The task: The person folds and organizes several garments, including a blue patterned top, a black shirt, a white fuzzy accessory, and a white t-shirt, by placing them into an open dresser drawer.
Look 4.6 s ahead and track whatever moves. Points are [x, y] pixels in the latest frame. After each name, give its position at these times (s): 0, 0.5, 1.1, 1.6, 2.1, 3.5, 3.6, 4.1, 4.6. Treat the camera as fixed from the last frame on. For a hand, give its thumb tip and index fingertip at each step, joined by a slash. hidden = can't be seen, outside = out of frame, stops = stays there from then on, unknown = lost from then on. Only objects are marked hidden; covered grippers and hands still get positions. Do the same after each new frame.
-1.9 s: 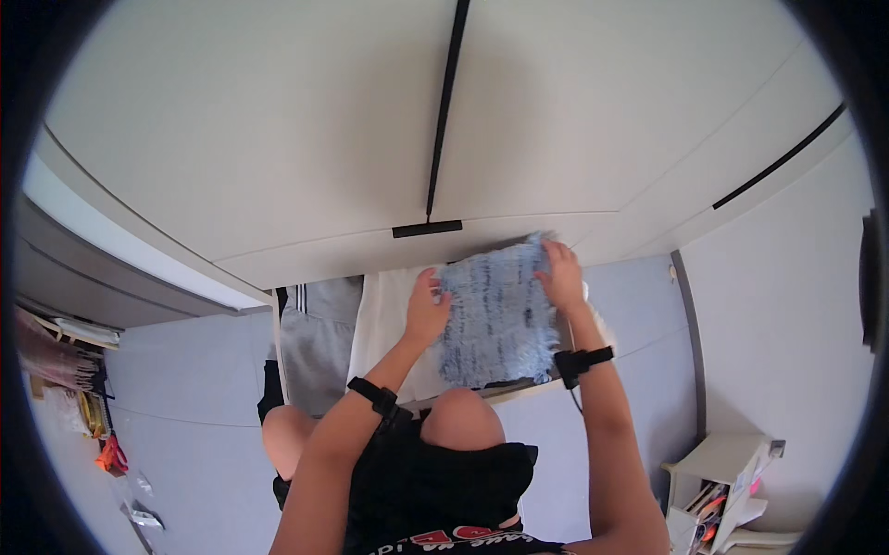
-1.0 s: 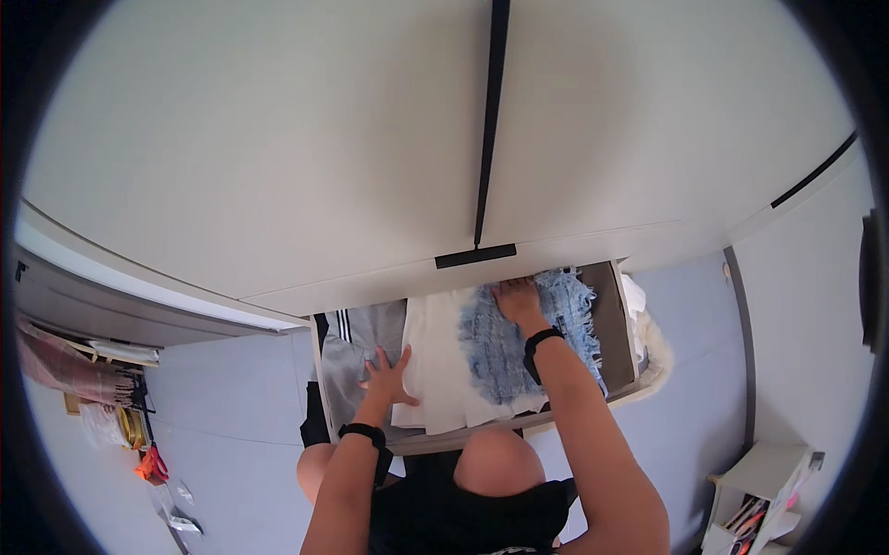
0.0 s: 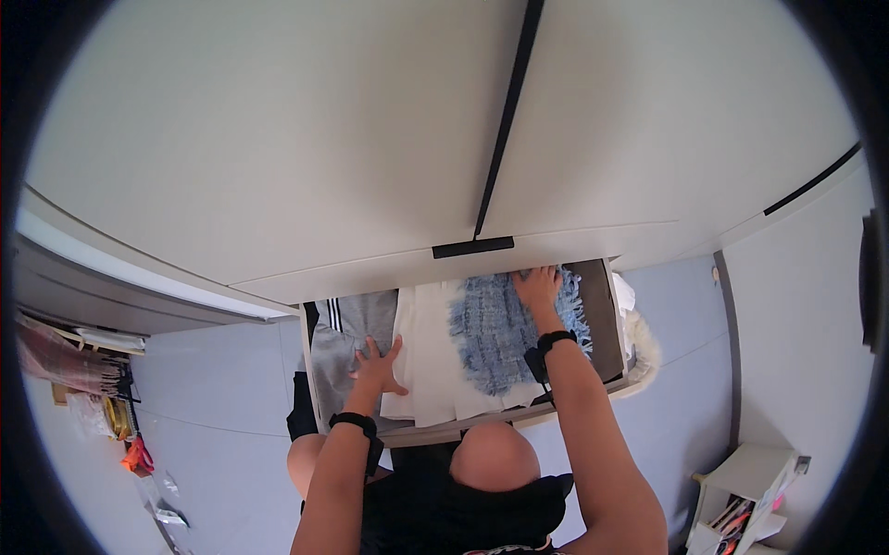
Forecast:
blue fringed patterned top: [514, 330] [523, 328] [511, 329] [495, 334] [492, 331] [484, 335] [475, 333] [482, 332] [469, 333]
right hand: [512, 274]/[540, 256] [461, 302]/[478, 270] [458, 303]/[453, 280] [490, 293]/[496, 272] [536, 309]/[543, 288] [486, 312]/[500, 279] [487, 316]/[498, 280] [503, 326]/[510, 289] [486, 319]/[483, 288]

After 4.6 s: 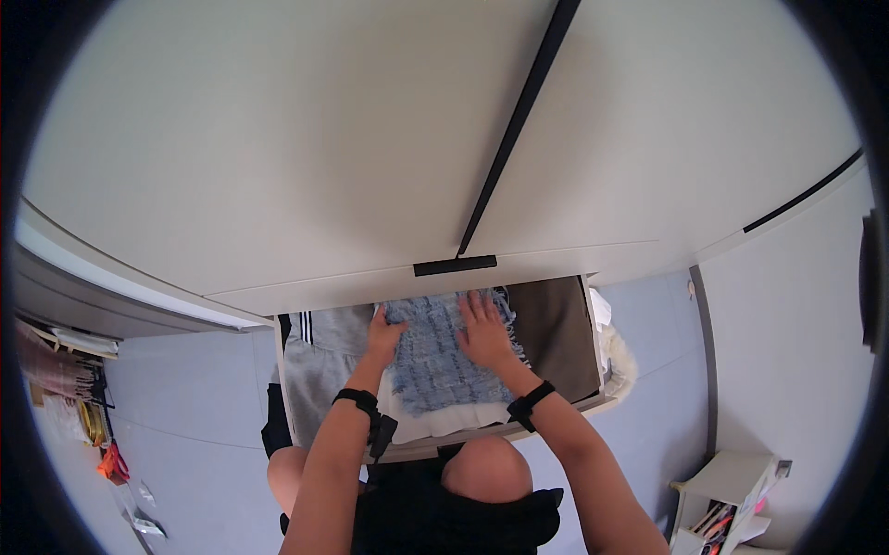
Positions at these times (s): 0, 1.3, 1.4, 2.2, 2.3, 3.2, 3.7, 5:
black pleated skirt: [451, 516] [451, 516] [451, 516] [451, 516] [451, 516] [451, 516] [412, 553] [435, 520]
left hand: [406, 321]/[393, 306] [438, 390]/[422, 341] [438, 391]/[423, 340] [422, 407]/[420, 353] [420, 411]/[425, 361] [372, 506]/[351, 472] [373, 550]/[375, 516] [244, 462]/[228, 475]
right hand: [462, 336]/[460, 304] [479, 307]/[482, 310] [480, 305]/[482, 310] [451, 316]/[457, 288] [453, 315]/[459, 288] [508, 379]/[513, 354] [482, 509]/[486, 475] [695, 302]/[695, 291]

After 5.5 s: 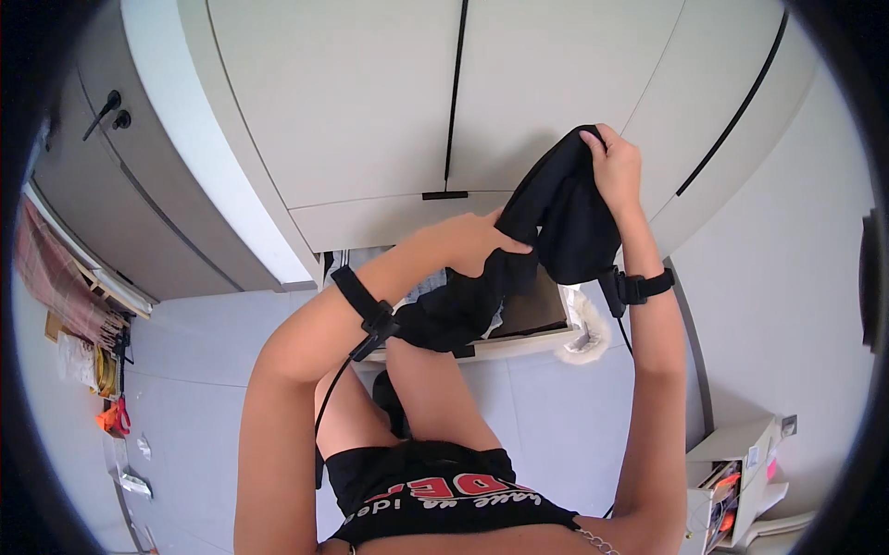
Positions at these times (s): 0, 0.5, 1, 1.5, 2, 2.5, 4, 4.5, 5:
black pleated skirt: [535, 243] [496, 261] [391, 213] [155, 347] [173, 422] [176, 406] [198, 399] [193, 408] [186, 400]
white dresser drawer: [465, 319] [465, 319] [465, 319] [465, 319] [465, 319] [465, 319] [442, 297] [439, 281] [437, 283]
left hand: [470, 257]/[536, 239] [531, 191]/[506, 161] [327, 202]/[304, 164] [122, 342]/[99, 334] [96, 426]/[88, 418] [109, 405]/[90, 393] [139, 400]/[119, 395] [129, 413]/[111, 409] [129, 383]/[109, 369]
right hand: [590, 135]/[599, 140] [515, 229]/[526, 206] [496, 266]/[504, 243] [400, 338]/[388, 318] [408, 343]/[393, 326] [449, 306]/[462, 285] [466, 326]/[464, 327] [462, 291]/[462, 290] [463, 292]/[463, 296]

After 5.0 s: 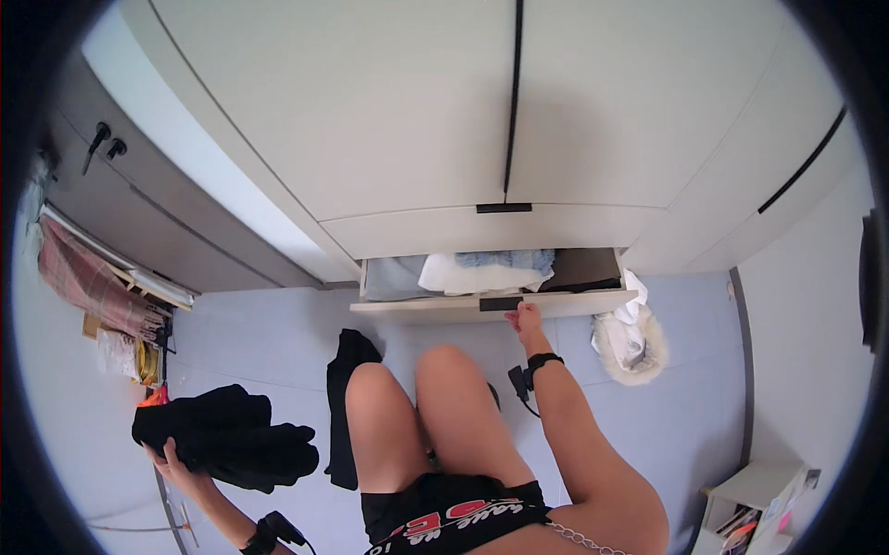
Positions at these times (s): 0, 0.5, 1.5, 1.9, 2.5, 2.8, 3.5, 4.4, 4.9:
black pleated skirt: [225, 437] [322, 294] [566, 276] [557, 285] [504, 296] [499, 303] [480, 308] [489, 311] [489, 311]
white dresser drawer: [490, 287] [491, 305] [495, 326] stops
left hand: [167, 440]/[147, 424] [276, 311]/[231, 271] [464, 311]/[476, 274] [440, 282]/[441, 266] [423, 244]/[430, 228] [427, 308]/[415, 283] [404, 281]/[406, 270] [457, 293]/[449, 253] [444, 287]/[433, 254]
right hand: [518, 301]/[518, 305] [519, 357]/[517, 359] [664, 253]/[661, 229] [690, 271]/[684, 249] [603, 251]/[600, 235] [570, 289]/[573, 270] [518, 271]/[524, 256] [534, 282]/[522, 269] [549, 266]/[562, 246]

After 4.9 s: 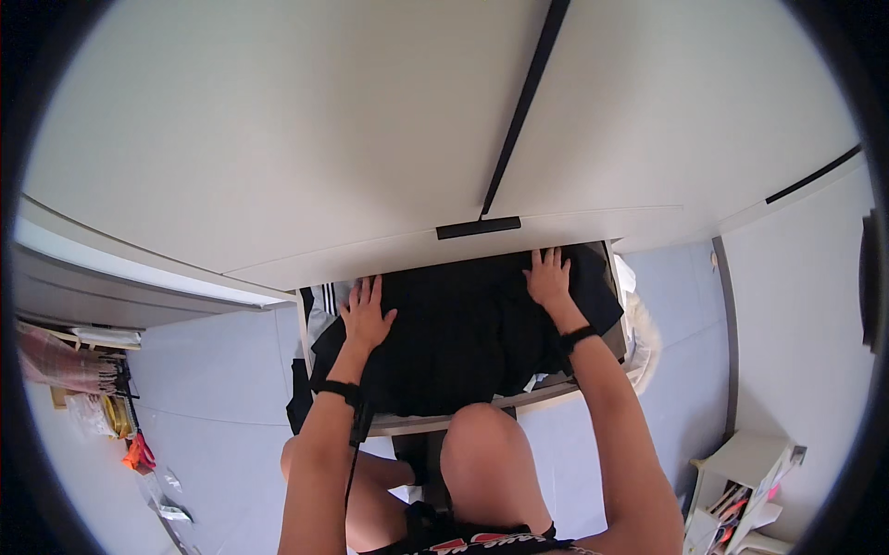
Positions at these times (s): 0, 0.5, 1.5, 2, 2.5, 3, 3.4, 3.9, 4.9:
left hand: [396, 315]/[376, 277] [414, 394]/[426, 337] [384, 393]/[351, 340] [354, 402]/[360, 394] [373, 404]/[374, 398] [337, 412]/[333, 408] [349, 409]/[357, 403] [371, 417]/[364, 415] [420, 429]/[415, 407]
right hand: [523, 271]/[537, 244] [501, 373]/[517, 325] [546, 323]/[570, 287] [560, 323]/[573, 298] [493, 393]/[501, 391] [442, 407]/[439, 411] [436, 405]/[434, 403] [484, 400]/[487, 397] [591, 387]/[595, 387]

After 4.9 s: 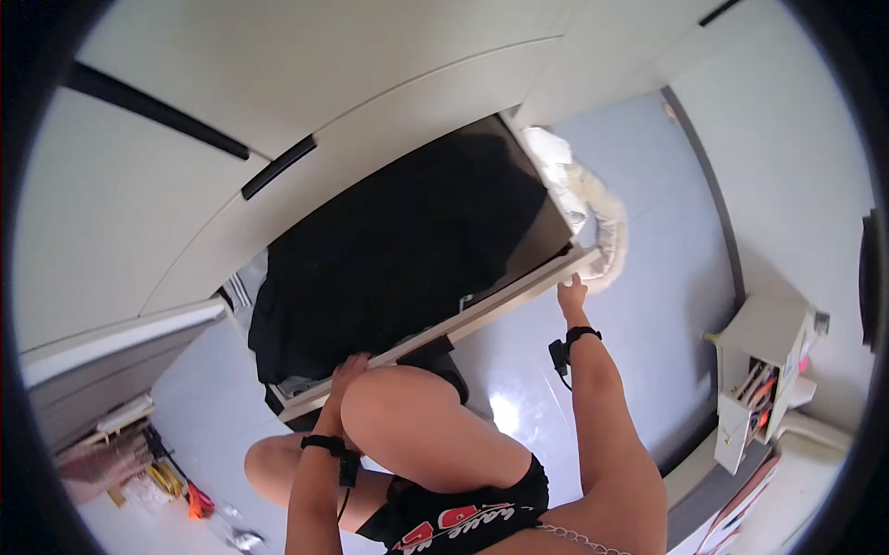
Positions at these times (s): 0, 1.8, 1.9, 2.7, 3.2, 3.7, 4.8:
white fuzzy fur collar: [608, 233] outside [192, 518] [336, 361] [326, 373] [342, 356] [227, 458]
left hand: [377, 377]/[367, 355] [276, 432]/[201, 407] [267, 408]/[241, 387] [271, 376]/[253, 363] [256, 381]/[253, 364] [357, 345]/[345, 329] [263, 425]/[240, 404]

